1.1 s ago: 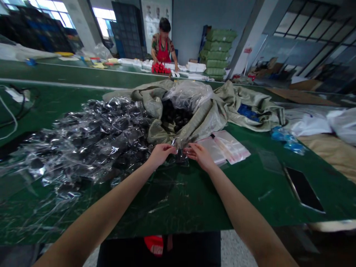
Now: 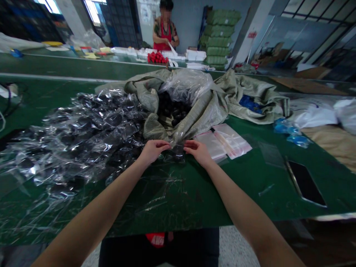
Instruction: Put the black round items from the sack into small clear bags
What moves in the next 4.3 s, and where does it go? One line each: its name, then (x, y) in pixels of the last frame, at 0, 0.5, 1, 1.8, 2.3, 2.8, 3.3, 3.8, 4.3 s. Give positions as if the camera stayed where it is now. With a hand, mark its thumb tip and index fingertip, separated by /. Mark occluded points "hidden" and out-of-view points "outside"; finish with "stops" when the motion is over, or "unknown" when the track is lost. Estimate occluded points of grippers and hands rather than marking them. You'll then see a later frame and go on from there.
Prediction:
left hand: (172, 146)/(171, 145) (169, 143)/(167, 147) (173, 153)/(170, 158) (173, 152)/(171, 157) (176, 153)/(174, 156) (174, 149)/(173, 152) stops
right hand: (184, 149)/(185, 143) (189, 149)/(185, 150) (189, 149)/(185, 151) (189, 149)/(185, 150) (189, 147)/(186, 148) (189, 140)/(190, 144) (186, 144)/(187, 145) (181, 146)/(184, 146) (191, 141)/(191, 140)

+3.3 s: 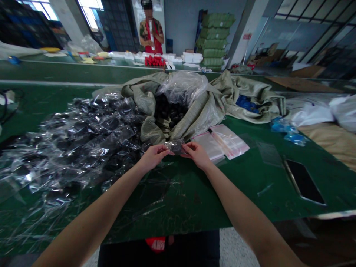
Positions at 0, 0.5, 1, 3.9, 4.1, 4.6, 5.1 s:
green woven sack of black items: (177, 107) (177, 107) (177, 107) (173, 110) (174, 113) (172, 115) (170, 109)
right hand: (183, 146)/(184, 147) (178, 148)/(181, 148) (188, 142)/(188, 141) (193, 57)/(197, 59) (176, 100)/(176, 94) (172, 93)/(176, 92) (165, 117)/(166, 113)

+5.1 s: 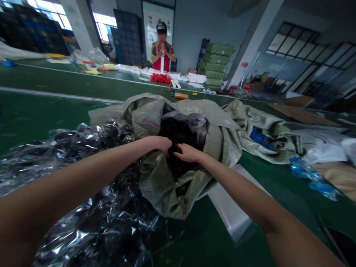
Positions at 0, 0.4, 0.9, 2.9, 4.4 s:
small clear plastic bag: hidden hidden hidden (232, 220) outside
left hand: (167, 160)/(166, 154) (167, 158)/(162, 153) (165, 169)/(159, 164) unknown
right hand: (173, 155)/(174, 147) (213, 173)/(213, 168) (232, 211)/(231, 211) (254, 236)/(241, 229) outside

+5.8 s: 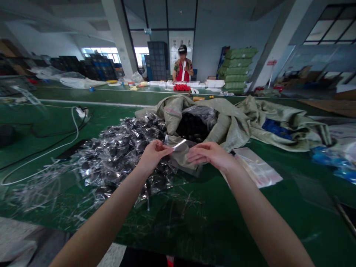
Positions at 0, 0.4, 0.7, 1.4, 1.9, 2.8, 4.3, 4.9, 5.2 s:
small clear plastic bag: (183, 154) (188, 147) (197, 140) (198, 143) (192, 144) (188, 142) (185, 137) (187, 144) (187, 146)
black round item: hidden hidden hidden hidden hidden (203, 124) (203, 151) (189, 155) (191, 160)
left hand: (173, 149)/(161, 148) (178, 143)/(167, 141) (200, 147)/(196, 143) (190, 144)/(189, 147) (186, 147)/(186, 151) (182, 140)/(182, 143) (178, 138)/(177, 140) (182, 141)/(181, 144) (180, 140)/(182, 143)
right hand: (193, 150)/(191, 153) (197, 145)/(198, 147) (199, 144)/(199, 145) (206, 145)/(208, 150) (199, 148)/(203, 155) (198, 131)/(200, 127) (200, 160)/(198, 141) (193, 161)/(189, 152) (194, 167)/(192, 159)

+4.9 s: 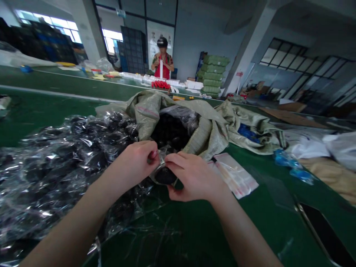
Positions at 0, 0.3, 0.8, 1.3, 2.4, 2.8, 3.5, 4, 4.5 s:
small clear plastic bag: (163, 159) (163, 162) (163, 157) (165, 154) (169, 150) (165, 150) (171, 162) (172, 172) (175, 190)
black round item: (165, 176) (169, 185) (176, 170) (173, 164) (174, 151) (170, 146) (172, 147) hidden hidden
left hand: (156, 156)/(153, 160) (154, 153)/(156, 158) (155, 156)/(155, 162) (157, 156)/(155, 161) (168, 154)/(168, 154) (164, 148)/(165, 149) (164, 156)/(160, 160) (166, 165)/(165, 171) (170, 204)/(170, 193)
right hand: (170, 184)/(166, 170) (173, 195)/(170, 182) (180, 184)/(170, 162) (176, 174)/(171, 158) (183, 158)/(171, 145) (182, 150)/(169, 140) (186, 154)/(179, 140) (178, 168)/(170, 148) (182, 199)/(167, 176)

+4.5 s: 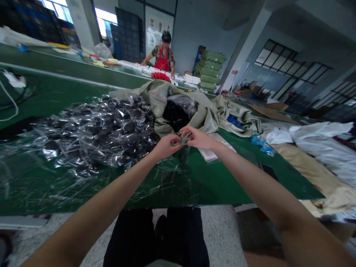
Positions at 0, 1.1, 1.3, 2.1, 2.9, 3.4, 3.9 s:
small clear plastic bag: (185, 139) (184, 151) (186, 150) (185, 151) (189, 152) stops
left hand: (183, 145)/(181, 143) (184, 138)/(182, 141) (182, 133)/(180, 138) (181, 143)/(176, 145) (195, 142)/(195, 143) (196, 142)/(194, 144) (192, 141)/(193, 142)
right hand: (189, 144)/(180, 132) (186, 150)/(187, 152) (192, 147)/(192, 149) (195, 145)/(194, 148) (193, 144)/(191, 142) stops

